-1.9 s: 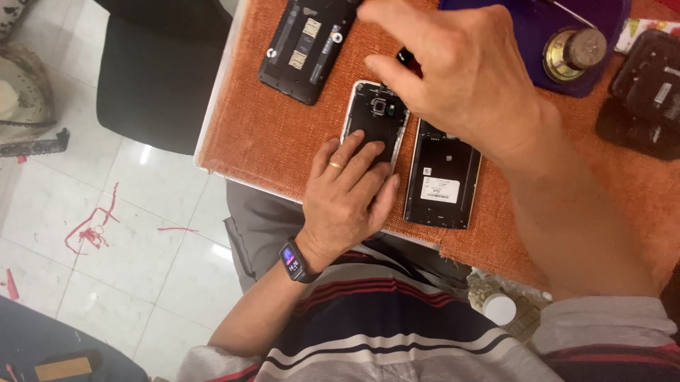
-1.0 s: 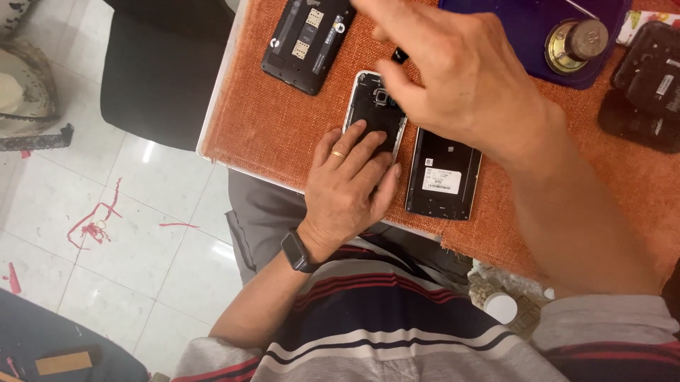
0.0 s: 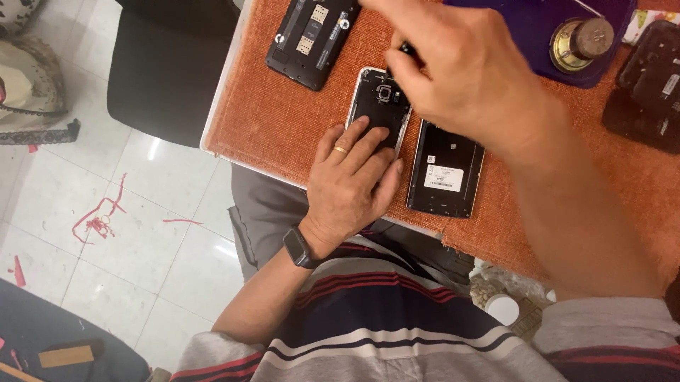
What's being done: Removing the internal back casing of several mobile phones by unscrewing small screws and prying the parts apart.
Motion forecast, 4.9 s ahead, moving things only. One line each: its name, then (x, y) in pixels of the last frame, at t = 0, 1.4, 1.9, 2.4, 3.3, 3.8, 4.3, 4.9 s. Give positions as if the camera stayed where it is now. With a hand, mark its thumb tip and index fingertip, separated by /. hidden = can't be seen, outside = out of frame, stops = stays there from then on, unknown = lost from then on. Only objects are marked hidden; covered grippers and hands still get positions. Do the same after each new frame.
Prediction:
black precision screwdriver: (408, 49) (407, 48) (419, 44) (416, 46) (414, 37) (415, 35) (419, 33) (423, 29)
right hand: (399, 38)/(377, 9) (390, 41)/(361, 1) (382, 18)/(415, 28) (382, 17)/(385, 9) (400, 32)/(393, 24) (398, 29)/(403, 36) (412, 12)/(419, 17) (415, 7)/(421, 7)

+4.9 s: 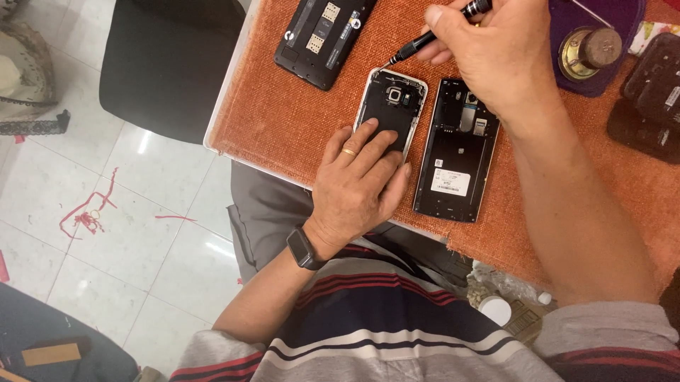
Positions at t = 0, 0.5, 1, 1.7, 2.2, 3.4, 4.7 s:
black precision screwdriver: (437, 32) (440, 27) (438, 30) (437, 32) (437, 32) (437, 33) (398, 33)
right hand: (430, 9)/(436, 9) (433, 11)/(434, 14) (433, 18)/(427, 17) (433, 18)/(427, 18) (439, 21)/(425, 21) (436, 14)/(428, 20) (399, 34)/(381, 22)

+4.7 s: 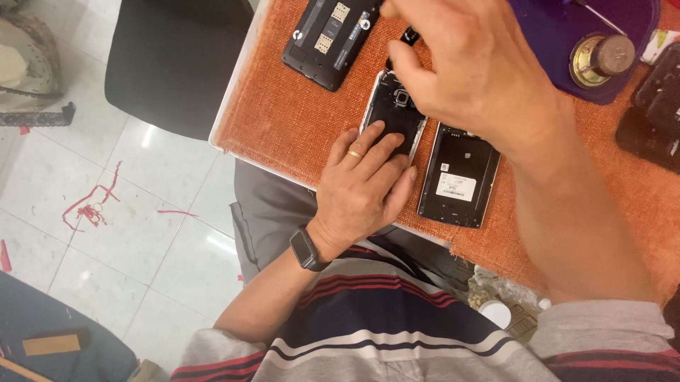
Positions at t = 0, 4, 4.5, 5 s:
left hand: (414, 165)/(406, 162) (313, 143)/(324, 141) (315, 144)/(325, 142) (325, 146)/(332, 145)

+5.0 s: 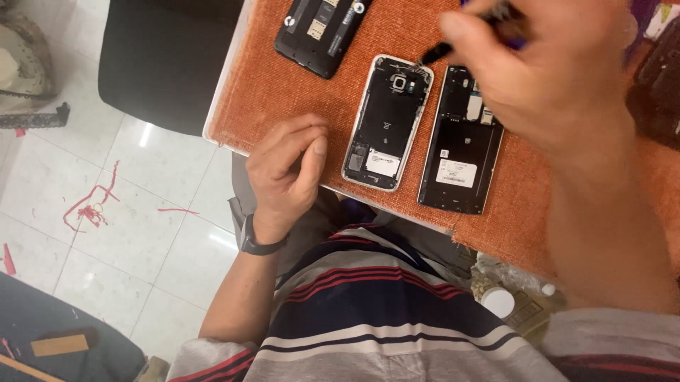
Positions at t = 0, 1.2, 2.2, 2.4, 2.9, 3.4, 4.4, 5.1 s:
left hand: (320, 136)/(328, 135) (404, 165)/(376, 132) (404, 163)/(381, 124) (426, 156)/(414, 95) (425, 150)/(412, 99) (424, 146)/(408, 101) (419, 146)/(415, 96) (419, 142)/(407, 92)

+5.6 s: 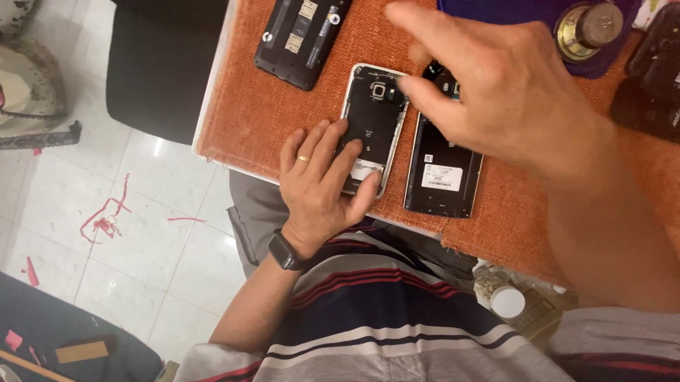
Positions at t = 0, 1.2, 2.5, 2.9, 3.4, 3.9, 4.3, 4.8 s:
black precision screwdriver: (433, 71) (428, 83) (433, 74) (422, 84) (429, 76) (424, 82) (427, 75) (420, 85)
right hand: (406, 70)/(393, 15) (402, 63)/(395, 47) (411, 66)/(396, 31) (417, 75)/(377, 40) (399, 63)/(392, 32) (400, 64)/(386, 34) (420, 65)/(379, 29) (400, 75)/(373, 49)

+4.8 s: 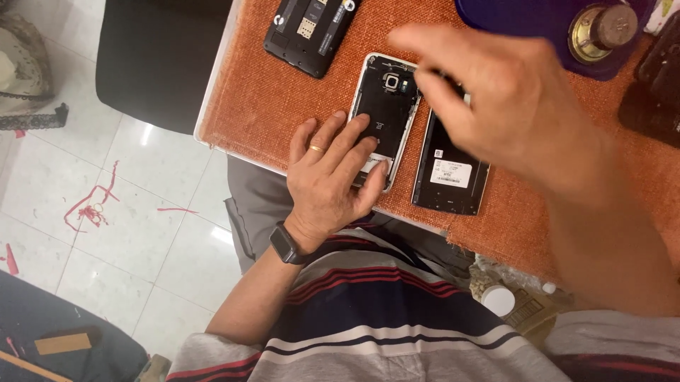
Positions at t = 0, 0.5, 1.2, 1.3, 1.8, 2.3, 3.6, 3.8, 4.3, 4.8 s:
black precision screwdriver: (440, 77) (449, 71) (451, 67) (444, 77) (446, 72) (451, 68) (541, 67) (571, 58) (595, 73) (589, 77)
right hand: (419, 66)/(395, 37) (436, 60)/(409, 30) (430, 56)/(412, 23) (433, 62)/(407, 32) (440, 61)/(405, 31) (429, 57)/(412, 18) (540, 45)/outside (582, 35)/outside (587, 39)/outside (584, 45)/(619, 1)

